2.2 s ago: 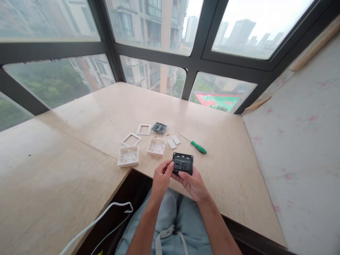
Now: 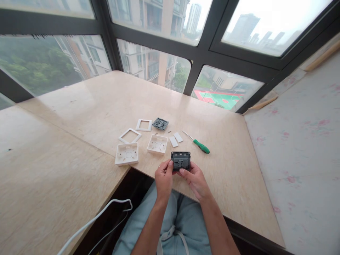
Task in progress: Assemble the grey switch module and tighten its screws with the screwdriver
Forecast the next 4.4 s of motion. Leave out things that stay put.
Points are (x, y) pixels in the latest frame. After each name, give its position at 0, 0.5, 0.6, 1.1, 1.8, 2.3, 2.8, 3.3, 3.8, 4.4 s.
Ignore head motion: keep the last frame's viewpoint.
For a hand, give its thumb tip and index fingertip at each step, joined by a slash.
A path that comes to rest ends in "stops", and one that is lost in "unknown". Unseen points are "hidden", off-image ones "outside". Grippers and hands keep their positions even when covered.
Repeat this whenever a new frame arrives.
grey socket module with white face: (181, 161) (178, 160) (177, 159) (169, 157) (167, 155) (170, 158) (173, 156) (185, 164) (181, 157) (176, 153)
small metal screw: hidden hidden hidden (180, 165) (175, 139) (167, 134) stops
left hand: (172, 161)/(173, 160) (170, 158)/(172, 159) (170, 158)/(172, 159) (165, 159)/(165, 160) (162, 157)/(160, 160) (163, 160)/(163, 161) (168, 161)/(168, 159) (179, 166)/(178, 161) (180, 165)/(175, 157) (174, 161)/(171, 154)
right hand: (180, 169)/(181, 160) (188, 162)/(185, 163) (185, 166)/(184, 163) (183, 162)/(185, 160) (176, 141)/(177, 141) (168, 133)/(168, 134) (184, 151)/(179, 151) (195, 163)/(191, 160) (191, 162)/(186, 155) (183, 164)/(179, 152)

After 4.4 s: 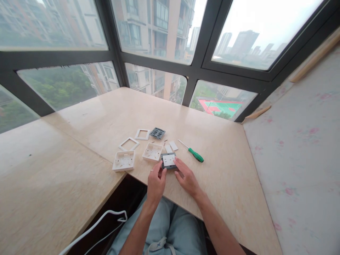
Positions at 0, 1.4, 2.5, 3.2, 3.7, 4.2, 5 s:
left hand: (167, 168)/(165, 162) (199, 188)/(201, 192) (197, 189)/(200, 192) (198, 189)/(202, 192) (200, 188)/(204, 192) (199, 190)/(198, 196) (183, 175)/(188, 174)
right hand: (176, 172)/(172, 160) (229, 190)/(226, 191) (226, 190)/(222, 193) (228, 186)/(219, 188) unknown

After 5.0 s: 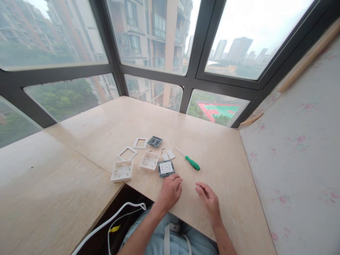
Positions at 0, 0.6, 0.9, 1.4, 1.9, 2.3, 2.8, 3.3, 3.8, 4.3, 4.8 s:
grey socket module with white face: (166, 169) (166, 169) (157, 156) (151, 155) stops
green-handled screwdriver: (190, 161) (179, 158) (168, 155) (160, 152) (160, 155) stops
white mounting box: (149, 161) (149, 161) (142, 160) (136, 158) stops
white rocker cover: (166, 157) (166, 157) (159, 149) hidden hidden hidden hidden hidden hidden hidden hidden
white rocker cover: (171, 154) (171, 154) (164, 149) hidden hidden hidden hidden hidden hidden hidden hidden
left hand: (180, 185)/(184, 183) (167, 174)/(169, 169) (164, 173)/(165, 166) (161, 172)/(160, 165) (165, 174)/(167, 173) (171, 174)/(173, 174) (190, 178)/(192, 179) (190, 176)/(193, 177) (195, 182)/(198, 182) stops
right hand: (198, 186)/(195, 184) (177, 162)/(177, 156) (168, 158)/(167, 153) (160, 158)/(159, 152) (190, 166)/(188, 169) (217, 172)/(215, 174) (213, 174)/(211, 175) (210, 177)/(208, 179) (204, 184)/(202, 183) (202, 185)/(196, 180) (201, 185)/(197, 183)

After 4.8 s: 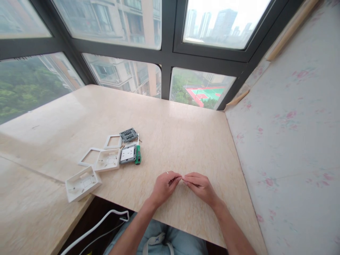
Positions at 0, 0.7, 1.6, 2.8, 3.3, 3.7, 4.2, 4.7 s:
white mounting box: (83, 183) (83, 183) (83, 183) (83, 183) (85, 186) (83, 185) (90, 186) (169, 174)
left hand: (180, 178)/(182, 180) (178, 181)/(179, 187) (103, 193)/(108, 195) (65, 209)/(72, 208) (95, 196)/(61, 181) (91, 195)/(60, 177) (99, 196)/(64, 176) (169, 186)/(157, 157)
right hand: (186, 182)/(181, 180) (184, 186)/(180, 184) (190, 184)/(188, 181) (191, 183)/(191, 180) (191, 183)/(192, 180) (192, 183)/(192, 181) (188, 183)/(188, 182) (194, 174)/(191, 174)

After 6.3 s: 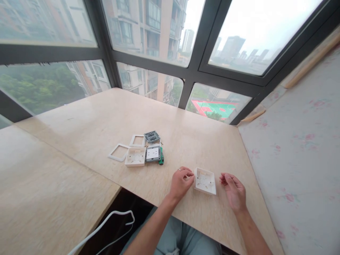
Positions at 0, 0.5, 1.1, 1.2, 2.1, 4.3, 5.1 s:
grey switch module: (152, 137) (152, 137) (152, 137) (151, 136) (151, 134) (187, 159) (202, 168)
left hand: (193, 177)/(194, 178) (191, 173)/(192, 176) (191, 177)/(193, 179) (191, 176)/(193, 177) (191, 173)/(192, 173) (189, 170)/(191, 169) (198, 182)/(196, 171)
right hand: (226, 175)/(222, 175) (177, 153)/(178, 157) (148, 143)/(153, 136) (147, 143)/(153, 136) (147, 138)/(156, 130) (197, 169)/(180, 151) (204, 181)/(205, 162)

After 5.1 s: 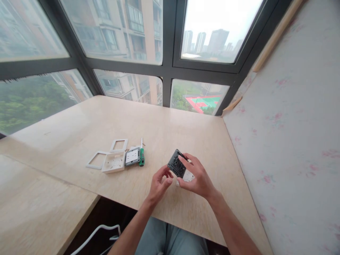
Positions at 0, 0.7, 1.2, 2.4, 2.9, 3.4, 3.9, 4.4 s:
grey switch module: (178, 164) (172, 167) (171, 169) (174, 169) (178, 168) (187, 172) (187, 174) (187, 175)
left hand: (172, 179)/(173, 168) (172, 173)/(173, 170) (169, 170)/(168, 163) (170, 171)/(167, 161) (177, 179)/(172, 161) (183, 183)/(177, 163) (183, 186)/(181, 168) (184, 187)/(179, 163)
right hand: (181, 176)/(178, 157) (176, 178)/(169, 162) (176, 181)/(175, 160) (180, 182)/(177, 166) (184, 180)/(184, 158) (193, 186)/(192, 160) (193, 188)/(193, 164) (193, 189)/(192, 163)

